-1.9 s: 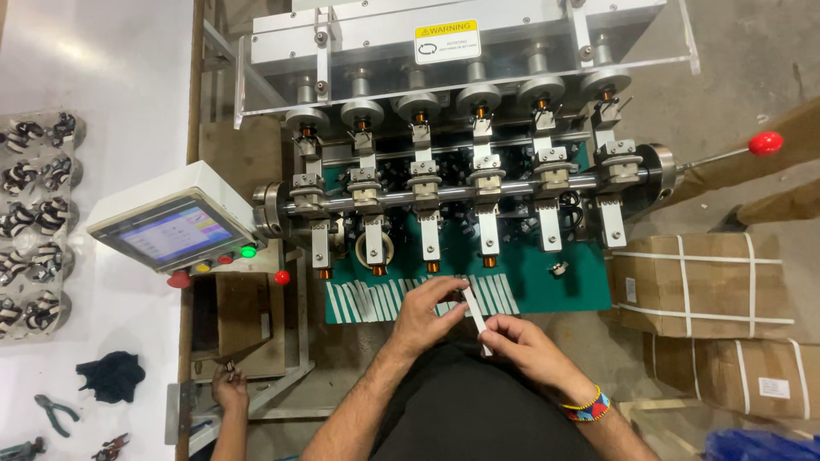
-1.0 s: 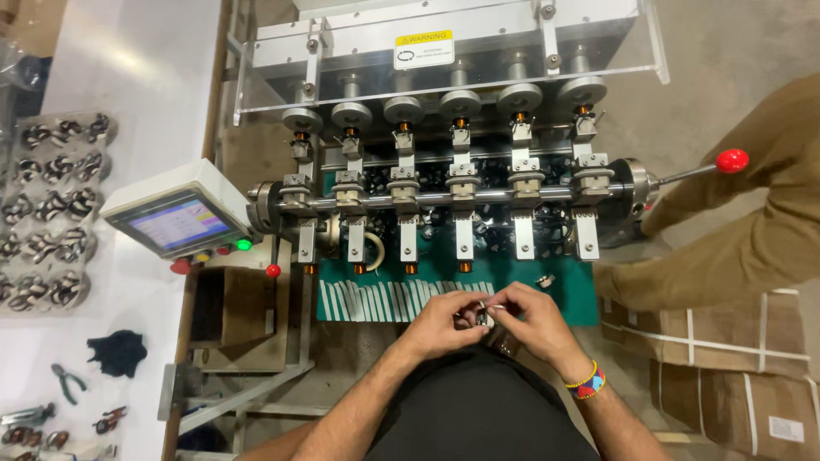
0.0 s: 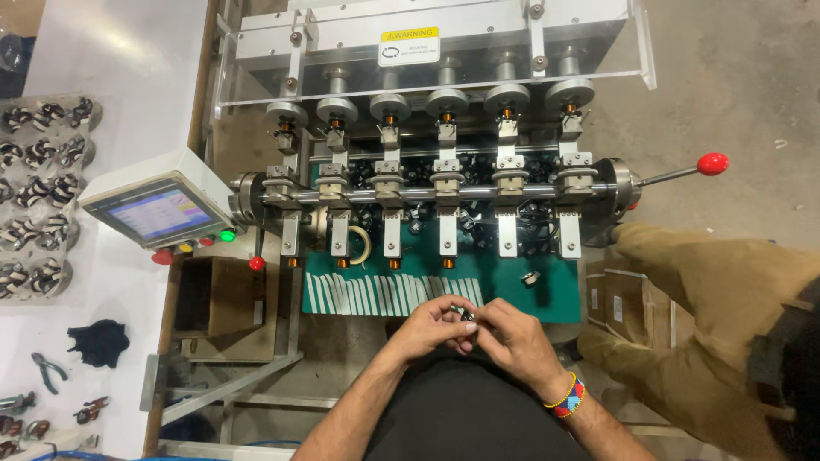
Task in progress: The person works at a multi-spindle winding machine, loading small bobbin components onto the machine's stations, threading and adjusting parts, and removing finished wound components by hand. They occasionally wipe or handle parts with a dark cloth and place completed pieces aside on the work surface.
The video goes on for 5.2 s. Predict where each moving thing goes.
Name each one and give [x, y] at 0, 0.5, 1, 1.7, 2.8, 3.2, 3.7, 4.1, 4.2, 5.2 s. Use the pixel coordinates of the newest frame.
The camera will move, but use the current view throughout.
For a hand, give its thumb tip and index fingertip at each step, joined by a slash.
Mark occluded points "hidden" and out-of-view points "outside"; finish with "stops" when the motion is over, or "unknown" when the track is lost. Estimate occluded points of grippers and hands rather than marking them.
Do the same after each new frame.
copper-wound black bobbin: [466, 316] [427, 317] [461, 310] [534, 310] [531, 279] stops
white tape strip: [468, 318] [426, 318] [459, 310] [533, 310] [530, 279] stops
black bobbin wrapped in white tape: [530, 278] [530, 278] [530, 278] [530, 278] [534, 265] stops
left hand: [468, 324]/[472, 312] [425, 295]/[428, 318] [440, 300]/[441, 303] [456, 326]/[456, 326] [446, 319]/[450, 323] [442, 318]/[448, 323] [443, 322]/[447, 327] [446, 318]/[449, 320] [445, 298]/[448, 292] [455, 273]/[458, 283]
right hand: [478, 328]/[477, 319] [427, 329]/[429, 302] [460, 319]/[466, 305] [526, 313]/[539, 303] [521, 274]/[535, 265] [520, 274]/[534, 261] [525, 282]/[547, 263] [527, 285]/[552, 267] [527, 286]/[552, 269] [472, 272]/[468, 264]

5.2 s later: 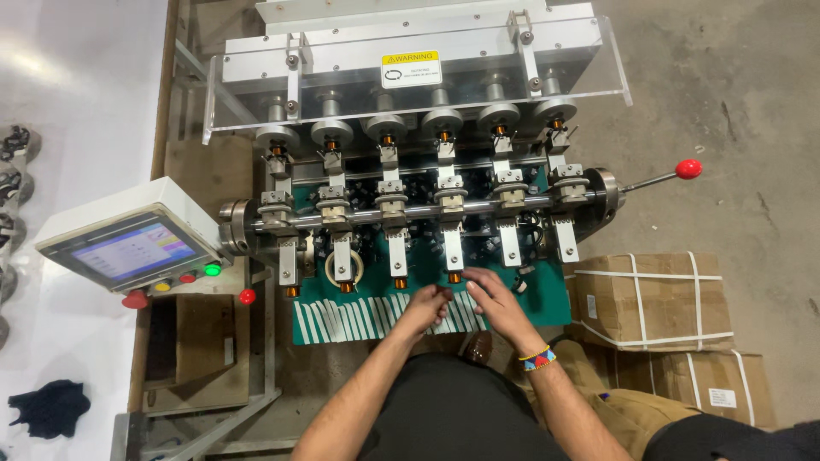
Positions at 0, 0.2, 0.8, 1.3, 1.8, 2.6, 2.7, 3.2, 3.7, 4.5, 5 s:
copper-wound black bobbin: [455, 277] [455, 277] [454, 290] [430, 346] [420, 321] [403, 315] [400, 305] [395, 325] [409, 321] [405, 314] [425, 337]
white tape strip: hidden hidden [450, 300] [450, 300] [450, 300] [450, 300] [450, 300] [450, 300] [459, 303] [415, 324] [417, 336]
left hand: [453, 287]/[456, 297] [453, 315]/[452, 326] [428, 345]/[427, 347] [433, 360]/[437, 330] [417, 339]/[423, 309] [406, 333]/[407, 311] [407, 320]/[406, 296] [398, 335]/[393, 314] [413, 334]/[408, 311] [415, 326]/[413, 303] [415, 339]/[427, 324]
right hand: [472, 285]/[465, 277] [456, 274]/[442, 284] [465, 285]/[455, 297] [439, 341]/[443, 369] [428, 307]/[438, 339] [417, 323]/[425, 326] [409, 335]/[418, 340] [466, 297]/[468, 280] [460, 308]/[460, 306] [432, 344]/[435, 346] [434, 322]/[434, 305]

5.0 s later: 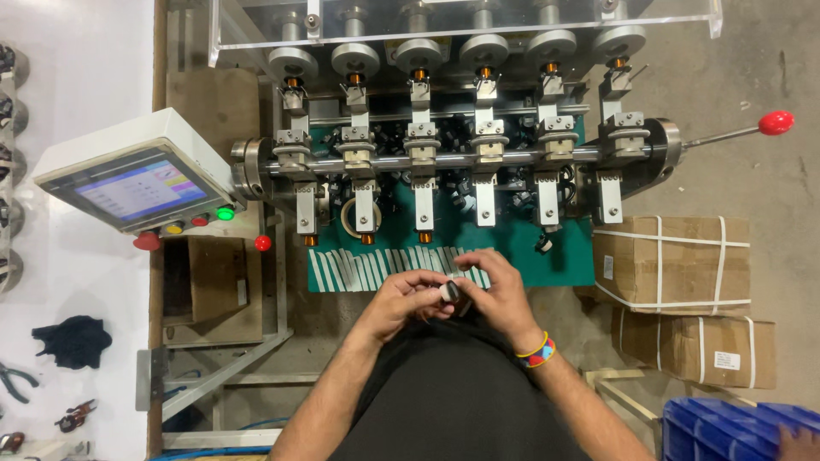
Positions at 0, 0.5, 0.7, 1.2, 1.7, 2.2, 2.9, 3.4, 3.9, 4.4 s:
copper-wound black bobbin: [450, 292] [444, 287] [441, 292] [531, 252] [523, 246] stops
copper-wound black bobbin: [425, 237] [425, 237] [425, 237] [425, 237] [425, 237] [430, 293] [456, 274] [422, 272] [405, 281] [442, 276]
white tape strip: [447, 292] [444, 287] [476, 275] [530, 253] [524, 246] stops
white tape strip: [483, 265] [483, 265] [483, 265] [483, 265] [483, 265] [483, 265] [483, 265] [483, 265] [464, 266] [451, 300]
left hand: [439, 293]/[451, 278] [446, 299]/[447, 269] [443, 291]/[447, 284] [439, 212]/[434, 200] [418, 247]/[423, 250] [421, 304]/[431, 281] [442, 284]/[443, 262] [418, 283]/[412, 260] [409, 291]/[404, 268] [441, 287]/[445, 266]
right hand: [461, 277]/[461, 260] [454, 281]/[451, 272] [454, 303]/[443, 280] [524, 255]/[530, 244] [442, 249]/[435, 241] [437, 270]/[442, 300] [464, 294]/[467, 295] [478, 274]/[482, 253] [465, 266]/[464, 260] [452, 283]/[455, 264]

